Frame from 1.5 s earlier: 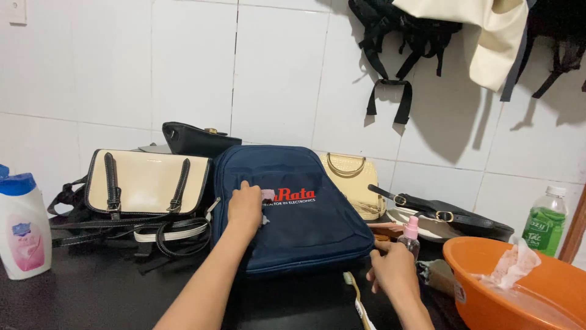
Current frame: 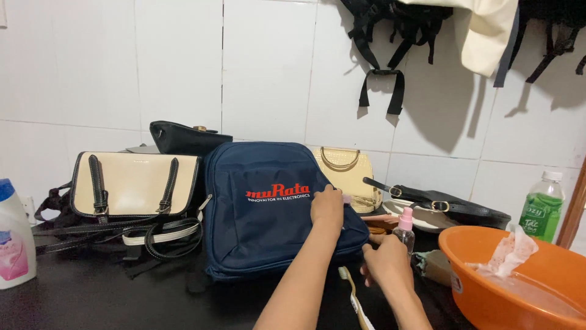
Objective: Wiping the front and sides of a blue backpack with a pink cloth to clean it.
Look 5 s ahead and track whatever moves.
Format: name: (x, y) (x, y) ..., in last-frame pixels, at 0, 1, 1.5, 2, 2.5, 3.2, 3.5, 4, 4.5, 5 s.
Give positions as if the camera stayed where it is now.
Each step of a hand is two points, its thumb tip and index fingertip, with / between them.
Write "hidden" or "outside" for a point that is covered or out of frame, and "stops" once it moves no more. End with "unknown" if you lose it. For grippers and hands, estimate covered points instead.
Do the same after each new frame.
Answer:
pink cloth: (345, 200) (278, 241) (259, 237) (232, 211) (230, 187) (234, 183) (239, 195) (245, 223) (263, 226) (280, 214)
left hand: (333, 208)/(336, 197) (259, 253)/(275, 245) (238, 242)/(254, 232) (214, 215)/(224, 209) (208, 195)/(215, 197) (231, 184)/(231, 180) (235, 195)/(236, 194) (238, 223)/(240, 222) (254, 226)/(258, 224) (269, 214)/(271, 211)
right hand: (369, 247)/(358, 242) (369, 247)/(359, 240) (367, 242)/(354, 244) (366, 242)/(357, 243) (365, 244)/(354, 241) (362, 241)/(354, 241) (363, 243)/(351, 245) (361, 245)/(353, 242) (358, 243)/(352, 241) (357, 243)/(348, 239)

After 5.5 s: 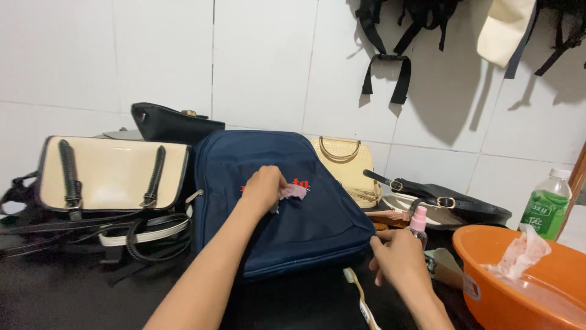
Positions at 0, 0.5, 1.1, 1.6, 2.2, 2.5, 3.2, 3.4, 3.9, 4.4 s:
pink cloth: (292, 192) (298, 176) (308, 167) (318, 187) (333, 232) (344, 229) (320, 171) (317, 167) (285, 165) (251, 167)
left hand: (279, 189)/(286, 188) (285, 174)/(290, 176) (296, 165)/(303, 163) (294, 187)/(316, 186) (329, 234)/(332, 228) (326, 225)/(332, 224) (304, 170)/(307, 171) (301, 168)/(309, 167) (267, 169)/(273, 171) (237, 178)/(239, 169)
right hand: (376, 241)/(365, 243) (363, 190)/(361, 183) (376, 215)/(377, 229) (376, 218)/(376, 229) (373, 219)/(374, 221) (380, 216)/(378, 226) (383, 211)/(382, 184) (381, 211)/(381, 183) (374, 210)/(373, 187) (372, 209)/(372, 190)

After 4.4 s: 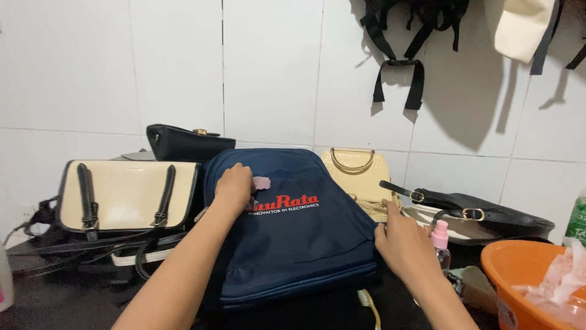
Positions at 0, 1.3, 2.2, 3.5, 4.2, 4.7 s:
pink cloth: (260, 184) (241, 260) (304, 262) (268, 216) (287, 263) (282, 279)
left hand: (246, 197)/(247, 187) (224, 261)/(241, 253) (280, 260)/(302, 256) (261, 222)/(264, 212) (271, 262)/(283, 259) (269, 276)/(285, 272)
right hand: (384, 227)/(385, 205) (374, 231)/(383, 205) (373, 234)/(379, 212) (367, 237)/(372, 217) (363, 236)/(371, 213) (368, 233)/(372, 212)

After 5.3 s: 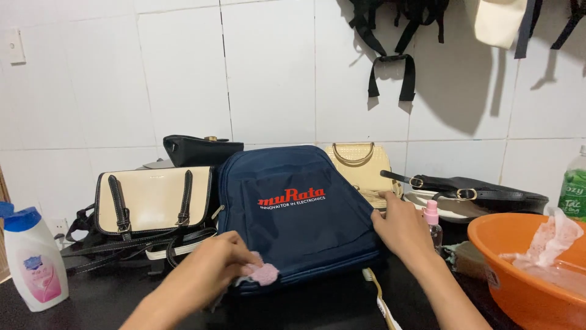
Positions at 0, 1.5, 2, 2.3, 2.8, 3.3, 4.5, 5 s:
pink cloth: (260, 274) (339, 190) (330, 169) (320, 167) (287, 168) (251, 176) (245, 218) (254, 260)
left hand: (250, 271)/(262, 267) (327, 190)/(336, 187) (314, 184)/(318, 169) (307, 172)/(311, 165) (271, 174)/(277, 164) (231, 179)/(242, 178) (217, 229)/(229, 229) (233, 265)/(236, 276)
right hand: (379, 212)/(382, 194) (377, 197)/(386, 192) (370, 209)/(382, 199) (371, 218)/(382, 205) (372, 218)/(383, 204) (372, 221)/(380, 206) (374, 227)/(377, 213) (365, 227)/(375, 217)

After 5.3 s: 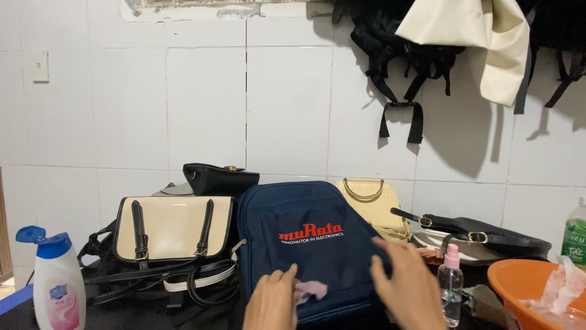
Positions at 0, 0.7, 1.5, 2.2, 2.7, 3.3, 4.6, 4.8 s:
pink cloth: (309, 291) (297, 296) (375, 279) (307, 297) (384, 260) (345, 210) (304, 192) (330, 195)
left hand: (294, 292)/(294, 265) (267, 313)/(271, 300) (267, 317)/(272, 304) (265, 313)/(269, 304) (267, 305)/(271, 303) (258, 243)/(240, 230) (257, 250)/(241, 235) (257, 249)/(242, 234)
right hand: (375, 261)/(375, 241) (296, 296)/(292, 296) (380, 279)/(382, 287) (314, 302)/(311, 298) (395, 261)/(393, 265) (355, 221)/(350, 222) (312, 201)/(308, 201) (332, 194)/(334, 195)

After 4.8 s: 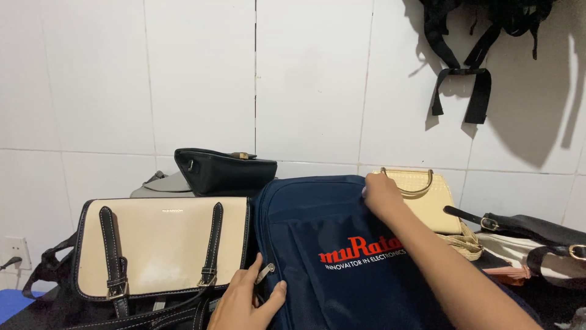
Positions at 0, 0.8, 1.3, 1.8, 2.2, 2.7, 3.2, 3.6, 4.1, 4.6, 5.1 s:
pink cloth: (365, 192) (377, 195) (385, 204) (299, 230) (294, 231) (306, 298) (404, 322) (456, 313) outside outside outside
navy blue muRata backpack: (363, 265) (366, 267) (368, 268) (369, 266) (370, 267) (370, 271) (361, 270) (371, 279) (372, 281) (381, 289) (381, 289)
left hand: (285, 281)/(258, 252) (284, 286)/(258, 254) (285, 285)/(259, 254) (284, 284)/(259, 255) (284, 285)/(261, 255) (278, 286)/(260, 256) (273, 269)/(265, 277) (278, 282)/(265, 262) (279, 284)/(260, 266) (250, 277)/(273, 273) (233, 278)/(263, 269)
right hand: (369, 191)/(371, 192) (385, 197)/(386, 200) (393, 213)/(398, 219) (305, 231)/(295, 233) (294, 232)/(287, 223) (315, 297)/(303, 299) outside outside/(454, 325) outside outside outside

